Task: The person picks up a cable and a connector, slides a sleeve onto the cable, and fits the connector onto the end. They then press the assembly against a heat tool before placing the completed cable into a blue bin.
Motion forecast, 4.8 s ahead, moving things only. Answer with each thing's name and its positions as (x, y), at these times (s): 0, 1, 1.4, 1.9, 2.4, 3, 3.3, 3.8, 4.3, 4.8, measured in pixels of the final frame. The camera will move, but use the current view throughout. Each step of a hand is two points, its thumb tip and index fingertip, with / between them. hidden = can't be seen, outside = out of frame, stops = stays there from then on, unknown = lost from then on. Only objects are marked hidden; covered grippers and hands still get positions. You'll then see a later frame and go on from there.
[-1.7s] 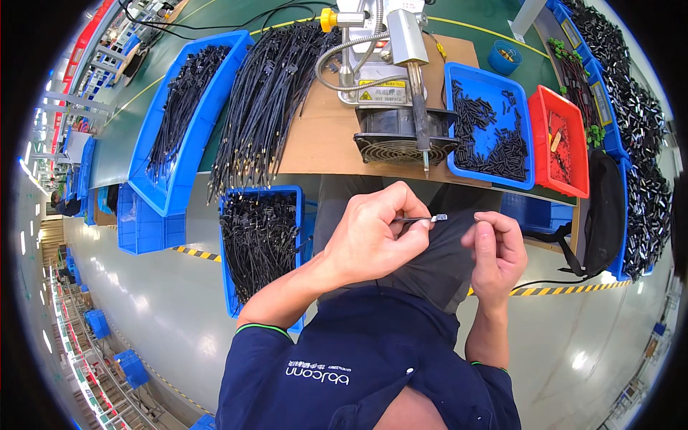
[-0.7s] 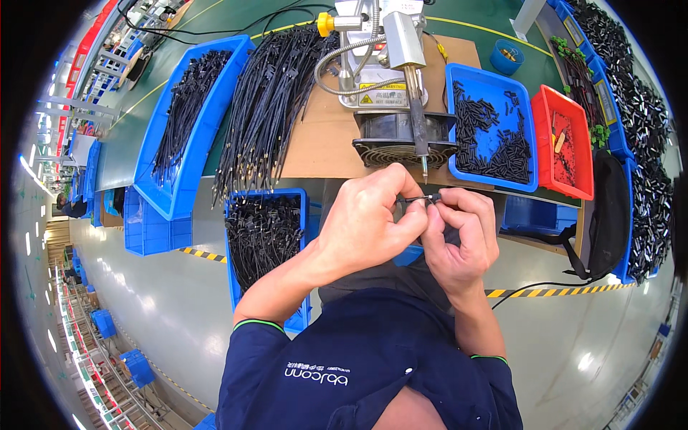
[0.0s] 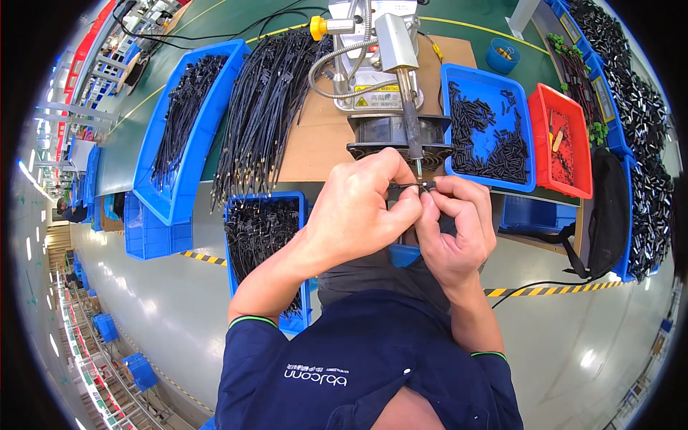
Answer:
black cable with connector: (406, 186) (405, 194) (395, 207) (371, 225) (261, 228) hidden hidden hidden hidden hidden
black cable with connector: hidden hidden hidden hidden hidden hidden (287, 85) (284, 111) (398, 246) (409, 243)
left hand: (406, 191)/(399, 186) (404, 199)/(397, 196) (405, 214)/(402, 212) (370, 232)/(364, 228) (253, 229)/(252, 231) (224, 152)/(223, 147) (283, 89)/(275, 87) (278, 111)/(267, 110) (387, 256)/(381, 250) (401, 251)/(395, 245)
right hand: (423, 195)/(434, 197) (421, 205)/(431, 206) (440, 219)/(446, 207) (456, 203)/(457, 195) (478, 143)/(483, 141) (508, 195)/(508, 183) (477, 233)/(478, 224) (454, 247)/(455, 237) (414, 246)/(411, 230) (419, 247)/(418, 231)

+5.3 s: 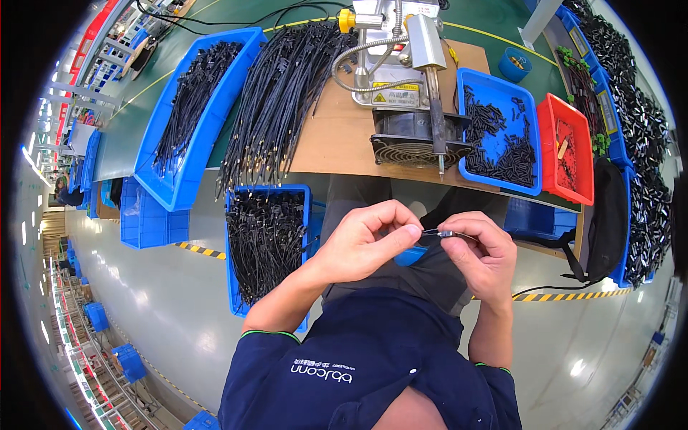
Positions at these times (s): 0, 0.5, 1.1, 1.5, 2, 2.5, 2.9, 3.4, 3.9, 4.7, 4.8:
black cable with connector: (427, 231) (421, 226) (420, 227) (414, 215) (420, 207) (422, 188) (423, 183) (423, 182) (423, 183) (417, 217) (423, 219)
small black sleeve with wire lead: (464, 235) (467, 232) (464, 233) (466, 221) (445, 213) (446, 195) (445, 189) (443, 188) (443, 191) hidden hidden
left hand: (410, 234)/(415, 232) (428, 235)/(424, 224) (426, 230)/(423, 227) (417, 220)/(414, 214) (423, 211)/(417, 203) (425, 193)/(419, 183) (424, 188)/(418, 177) (424, 187)/(418, 178) (425, 189)/(419, 181) (426, 224)/(422, 219) (418, 228)/(412, 220)
right hand: (439, 244)/(442, 227) (445, 237)/(446, 221) (444, 239)/(445, 222) (463, 233)/(464, 226) (441, 216)/(451, 216) (443, 199)/(452, 200) (442, 195)/(453, 196) (442, 192)/(450, 193) (440, 197)/(451, 196) (446, 227)/(445, 215) (442, 229)/(440, 220)

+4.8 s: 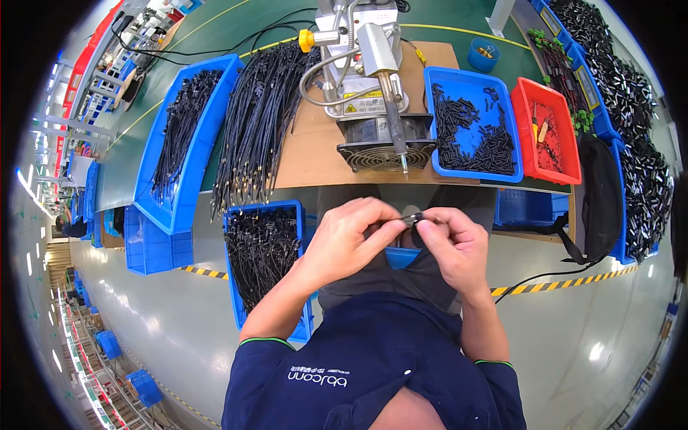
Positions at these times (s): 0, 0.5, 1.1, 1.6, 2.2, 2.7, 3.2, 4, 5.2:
black cable with connector: (400, 219) (278, 235) hidden hidden hidden hidden hidden hidden hidden
black cable with connector: hidden hidden hidden hidden (257, 79) (383, 235) (411, 239) (430, 239) (412, 228)
left hand: (395, 228)/(390, 221) (276, 235)/(271, 237) (207, 220)/(207, 218) (276, 88)/(273, 87) (256, 70)/(252, 74) (373, 247)/(375, 223) (405, 248)/(407, 242) (422, 245)/(420, 242) (412, 235)/(412, 222)
right hand: (420, 226)/(418, 218) (482, 129)/(485, 125) (498, 123)/(504, 121) (494, 176)/(493, 172) (483, 204)/(483, 199) (414, 239)/(415, 225) (430, 239)/(427, 224) (443, 238)/(446, 233) (430, 238)/(432, 225)

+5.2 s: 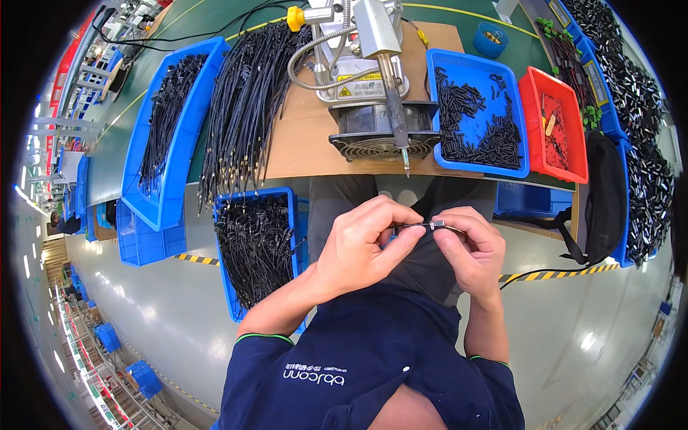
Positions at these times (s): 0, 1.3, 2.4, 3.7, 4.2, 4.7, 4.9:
black cable with connector: (412, 225) (393, 213) (390, 179) (391, 191) (390, 214) (313, 217) (249, 226)
small black sleeve with wire lead: (455, 229) (425, 217) (416, 183) (413, 194) hidden hidden hidden
left hand: (412, 234)/(412, 219) (396, 215)/(394, 209) (390, 184)/(385, 178) (391, 195)/(385, 189) (400, 222)/(397, 216) (311, 224)/(305, 221) (245, 230)/(243, 231)
right hand: (431, 236)/(433, 222) (425, 223)/(434, 219) (414, 188)/(425, 189) (413, 199)/(421, 199) (425, 220)/(424, 204) (497, 139)/(508, 138) (492, 129)/(500, 125)

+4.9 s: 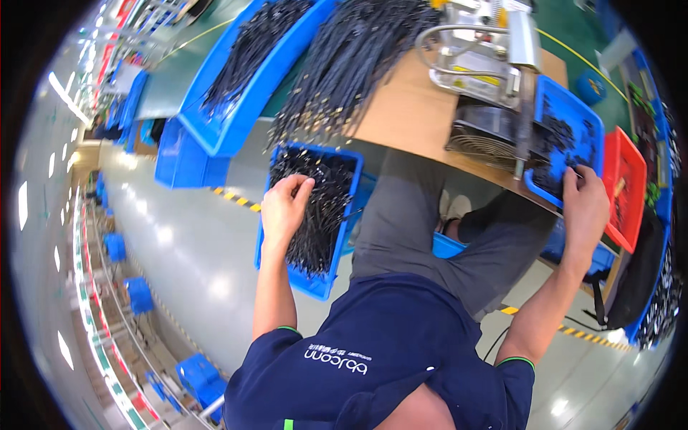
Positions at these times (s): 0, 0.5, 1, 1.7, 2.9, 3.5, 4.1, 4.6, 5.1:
black cable with connector: hidden hidden hidden (381, 20) (468, 227) (476, 239) (476, 242) (490, 251) (498, 250)
left hand: (307, 183)/(303, 184) (252, 155)/(250, 152) (383, 47)/(378, 44) (376, 7)/(377, 9) (450, 235)/(446, 233) (464, 245)/(461, 242) (469, 249)/(468, 242) (477, 251)/(474, 249) (485, 249)/(481, 253)
right hand: (571, 170)/(578, 170) (578, 163)/(582, 159) (579, 190)/(580, 181) (564, 213)/(567, 206) (492, 235)/(493, 219) (500, 242)/(500, 226) (487, 252)/(497, 234) (614, 234)/(617, 226) (516, 264)/(530, 244)

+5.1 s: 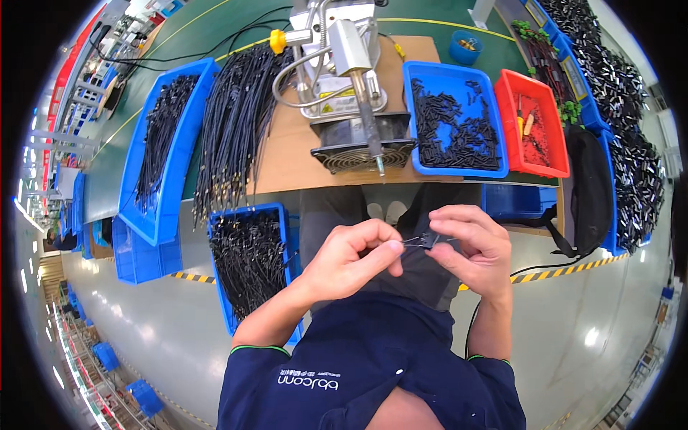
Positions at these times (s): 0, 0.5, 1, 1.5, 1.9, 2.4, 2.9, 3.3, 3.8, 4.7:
black cable with connector: (406, 242) (392, 232) (385, 232) (377, 228) (376, 219) (373, 206) (367, 186) (366, 185) (367, 186) (370, 223)
small black sleeve with wire lead: hidden (439, 232) (432, 231) (432, 221) (402, 219) (395, 207) (389, 191) (387, 189) (388, 189) hidden
left hand: (392, 246)/(393, 250) (396, 241)/(392, 229) (395, 236)/(390, 233) (385, 233)/(380, 229) (380, 223)/(376, 217) (374, 209)/(369, 204) (369, 191)/(361, 187) (368, 190)/(361, 186) (368, 190)/(361, 186) (378, 230)/(375, 226)
right hand: (430, 247)/(433, 223) (417, 239)/(417, 225) (413, 238)/(412, 223) (426, 234)/(429, 218) (401, 225)/(407, 221) (394, 209)/(400, 208) (390, 194)/(397, 191) (389, 192)/(396, 191) (389, 193)/(398, 192) (399, 227)/(397, 219)

